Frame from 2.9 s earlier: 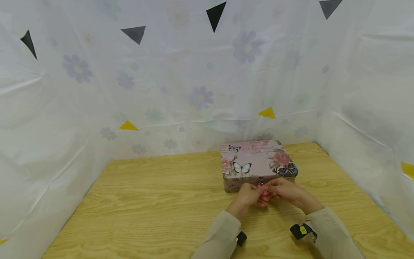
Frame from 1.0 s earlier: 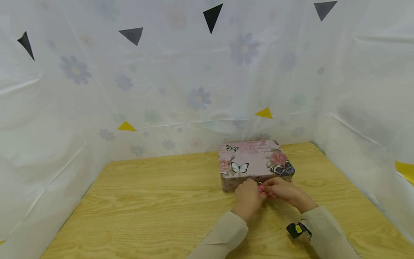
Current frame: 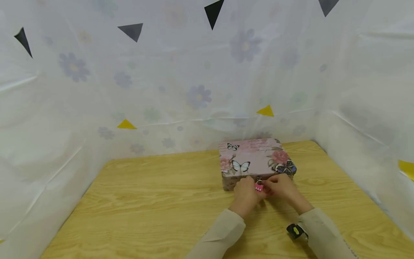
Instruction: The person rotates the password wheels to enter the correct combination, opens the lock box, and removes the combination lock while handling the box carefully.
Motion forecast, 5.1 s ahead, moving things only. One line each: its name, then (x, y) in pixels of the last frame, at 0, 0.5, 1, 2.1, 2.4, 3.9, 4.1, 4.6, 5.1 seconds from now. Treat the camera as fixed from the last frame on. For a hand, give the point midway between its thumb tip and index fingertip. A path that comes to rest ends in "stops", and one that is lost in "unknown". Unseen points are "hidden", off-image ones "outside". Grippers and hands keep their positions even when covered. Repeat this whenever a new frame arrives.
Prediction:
pink combination padlock: (259, 186) (259, 187) (258, 186) (263, 186) (261, 187) (257, 187) (256, 186) (247, 179) (245, 182)
left hand: (262, 191) (263, 192) (262, 192) (265, 191) (263, 192) (260, 193) (259, 191) (251, 183) (246, 184)
right hand: (266, 186) (267, 186) (268, 186) (270, 181) (269, 181) (262, 181) (260, 178) (254, 177) (250, 180)

